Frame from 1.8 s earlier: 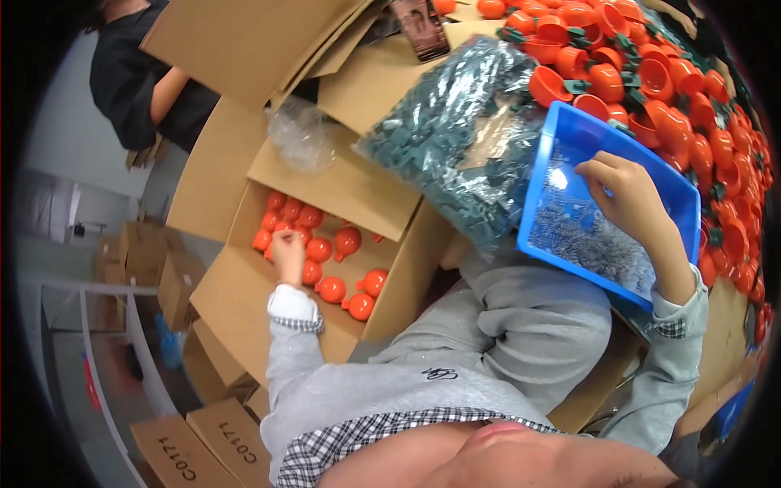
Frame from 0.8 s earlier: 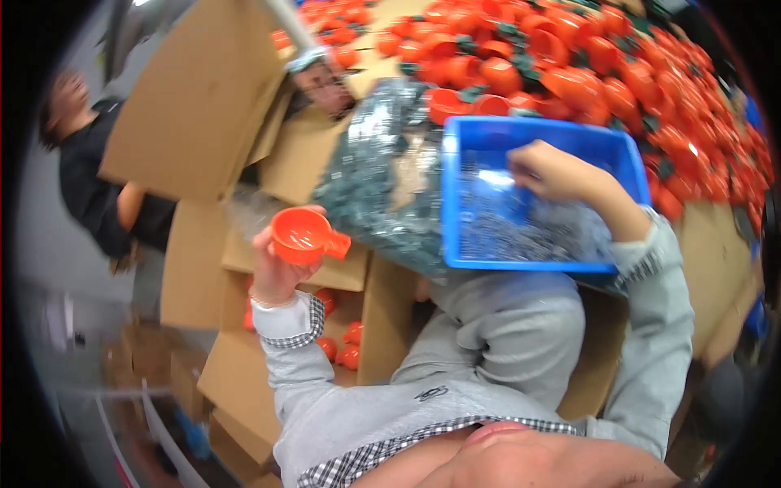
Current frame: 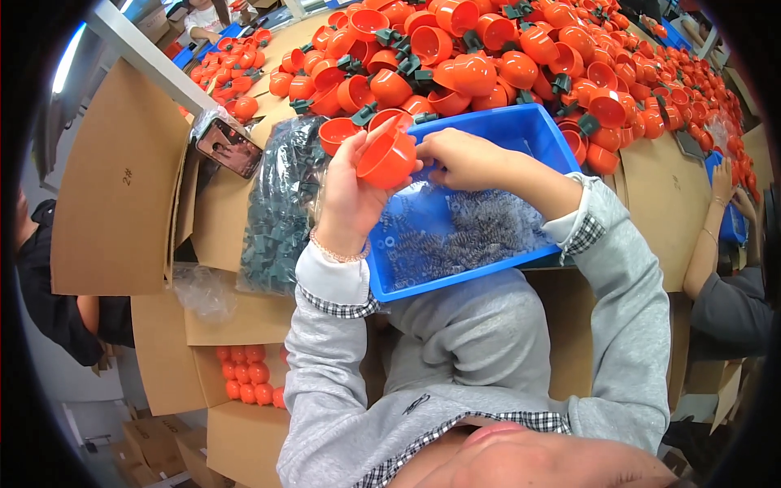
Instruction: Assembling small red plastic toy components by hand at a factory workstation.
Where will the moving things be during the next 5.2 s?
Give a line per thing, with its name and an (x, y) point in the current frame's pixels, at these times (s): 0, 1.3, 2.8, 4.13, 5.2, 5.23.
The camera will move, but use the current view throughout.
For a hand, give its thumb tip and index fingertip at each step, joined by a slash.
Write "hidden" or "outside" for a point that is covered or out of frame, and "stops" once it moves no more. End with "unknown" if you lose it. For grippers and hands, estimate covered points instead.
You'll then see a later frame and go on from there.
red plastic cup: (387, 159) (407, 177) (407, 168) (395, 158) (393, 164) (393, 164)
dark green plastic clip: hidden hidden hidden (445, 112) (417, 122) (417, 123)
left hand: (361, 134)/(396, 127) (395, 143)/(409, 135) (386, 143)/(403, 129) (368, 133)/(398, 124) stops
right hand: (433, 177)/(429, 173) (417, 143)/(414, 134) (419, 129)/(414, 115) (446, 100)/(434, 103) (426, 141)/(405, 119) (426, 143)/(405, 121)

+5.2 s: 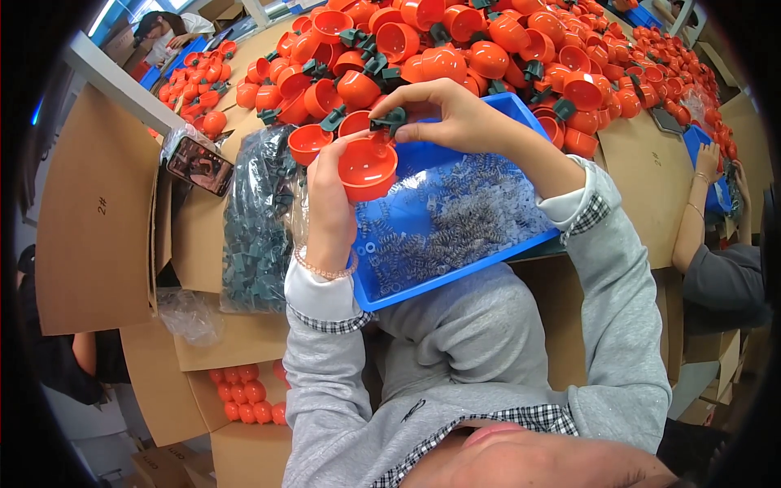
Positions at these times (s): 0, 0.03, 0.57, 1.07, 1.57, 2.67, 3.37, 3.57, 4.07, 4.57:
red plastic cup: (367, 167) (368, 168) (363, 171) (360, 162) outside outside outside outside hidden hidden
dark green plastic clip: (389, 121) (390, 122) (389, 132) (388, 135) (492, 2) (488, 1) (488, 1) (488, 1) hidden hidden
red plastic cup: hidden hidden hidden hidden hidden hidden (323, 294) (340, 155) (359, 131) (349, 156)
left hand: (335, 138)/(365, 128) (334, 138)/(364, 129) (327, 145)/(360, 140) (350, 139)/(348, 143) (248, 246)/(241, 229) unknown
right hand: (401, 140)/(377, 119) (401, 142)/(377, 121) (395, 157)/(372, 136) (392, 152)/(371, 133) (480, 24)/(488, 9) (437, 178)/(432, 174) (418, 151)/(404, 147) (420, 158)/(411, 156) (391, 125)/(389, 123) (410, 190)/(402, 184)

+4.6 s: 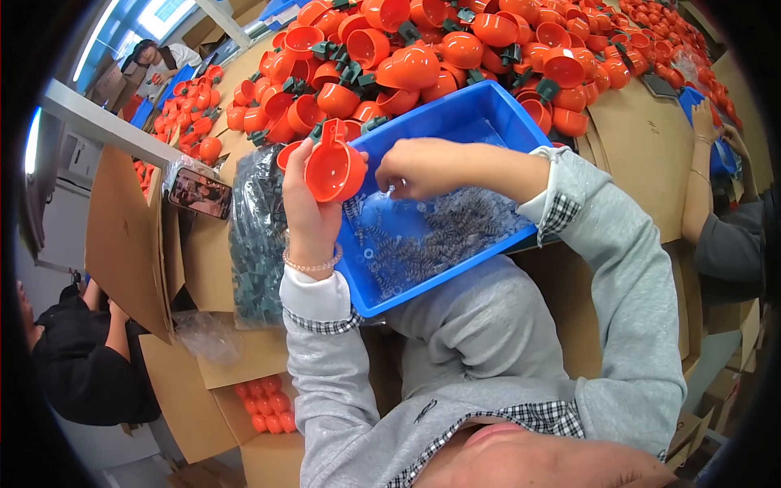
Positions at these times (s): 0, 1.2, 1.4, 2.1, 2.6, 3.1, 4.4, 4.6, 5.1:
red plastic cup: (334, 168) (340, 161) (354, 167) (355, 178) (349, 177) (355, 172) (324, 170) stops
left hand: (305, 141)/(337, 131) (310, 140)/(318, 128) (332, 139)/(334, 127) (338, 144)/(344, 134) (340, 139)/(344, 137) (327, 145)/(340, 126) (296, 149)/(309, 118) stops
right hand: (401, 193)/(392, 187) (370, 137)/(371, 133) (360, 127)/(363, 121) (353, 136)/(357, 118) (358, 125)/(350, 116) (359, 136)/(350, 122) (379, 198)/(369, 194) (377, 192)/(369, 190) (378, 189)/(370, 183)

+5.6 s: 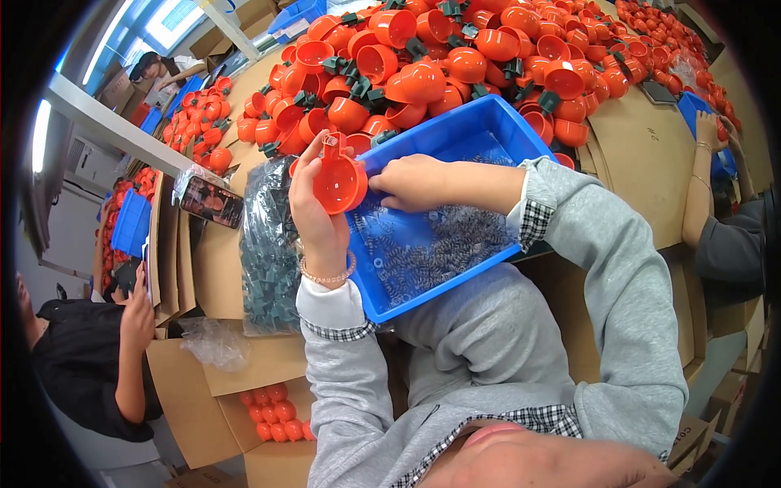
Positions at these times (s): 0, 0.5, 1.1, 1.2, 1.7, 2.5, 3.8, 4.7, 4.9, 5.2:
red plastic cup: (338, 182) (338, 183) (279, 232) (249, 268) (254, 329) (328, 219) (368, 189) (359, 173) (349, 185) (334, 179)
dark green plastic clip: hidden hidden hidden hidden hidden (373, 145) (386, 141) (393, 142) (381, 161) (359, 151)
left hand: (314, 160)/(325, 135) (312, 160)/(325, 138) (251, 217)/(263, 186) (224, 257)/(232, 224) (227, 317)/(232, 285) (292, 203)/(310, 163) (340, 164)/(366, 152) (332, 164)/(351, 152) (361, 167)/(345, 166) (339, 166)/(329, 156)
right hand: (390, 203)/(384, 192) (395, 197)/(396, 194) (386, 179)/(384, 176) (349, 182)/(349, 177) (319, 259)/(309, 251) (369, 140)/(356, 141) (405, 147)/(374, 138) (394, 171)/(372, 151) (388, 176)/(369, 159) (373, 167)/(351, 153)

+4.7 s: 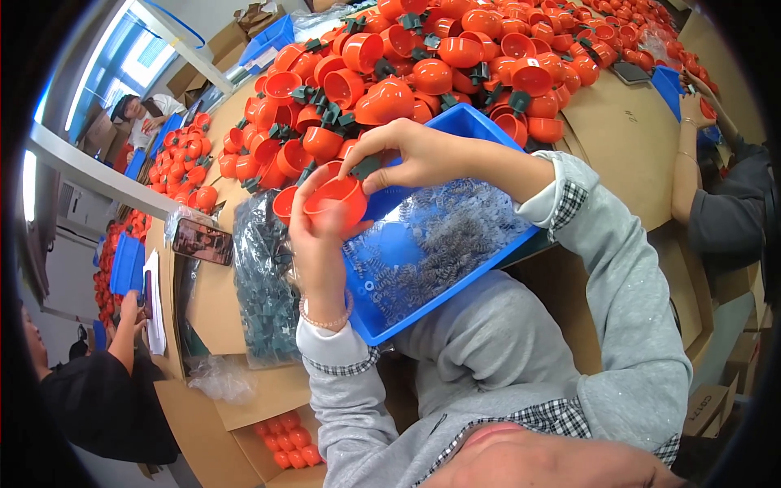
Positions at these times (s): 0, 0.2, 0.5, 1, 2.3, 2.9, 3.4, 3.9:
red plastic cup: (336, 203) (327, 215) (312, 211) hidden hidden hidden hidden hidden
dark green plastic clip: (365, 167) (356, 188) (333, 181) hidden hidden hidden hidden hidden
red plastic cup: hidden hidden hidden hidden (284, 429) (278, 243) (327, 213) (331, 212)
left hand: (307, 197)/(325, 181) (336, 197)/(321, 196) (314, 198)/(304, 188) (262, 332)/(258, 321) (268, 423)/(280, 422) (237, 237)/(274, 205) (298, 197)/(319, 185) (295, 199)/(315, 187)
right hand: (370, 196)/(345, 179) (364, 201)/(343, 187) (348, 195)/(324, 184) (327, 132)/(319, 119) (371, 219)/(361, 216) (385, 209)/(379, 207) (364, 244)/(359, 236) (348, 168)/(343, 162)

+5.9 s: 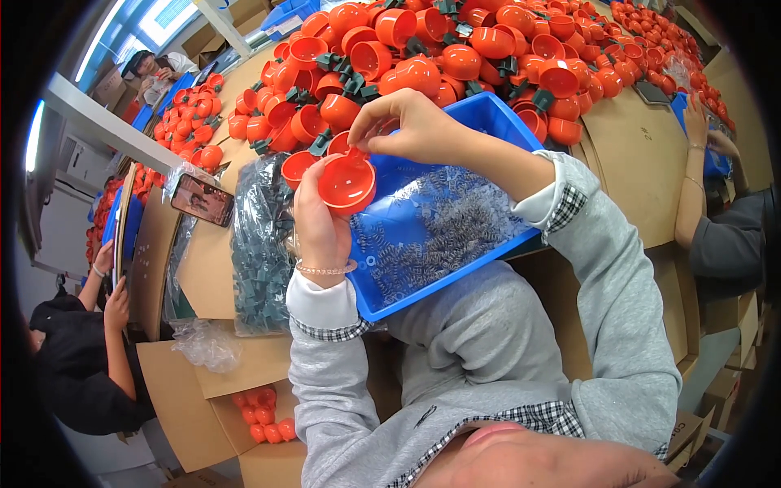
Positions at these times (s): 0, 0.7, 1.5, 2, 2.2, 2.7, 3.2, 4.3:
red plastic cup: (345, 183) (361, 194) (341, 195) (354, 194) (359, 193) (359, 190) (350, 179) (241, 263)
left hand: (316, 164)/(337, 154) (334, 157)/(351, 156) (325, 156)/(330, 158) (342, 157)/(342, 157) (351, 163)/(350, 158) (349, 161)/(350, 155) (323, 157)/(338, 148) (207, 257)/(221, 218)
right hand: (364, 146)/(354, 143) (371, 155)/(359, 147) (385, 197)/(378, 194) (472, 145)/(468, 140) (489, 163)/(486, 156) (484, 169)/(475, 161) (482, 151)/(477, 149) (308, 241)/(298, 235)

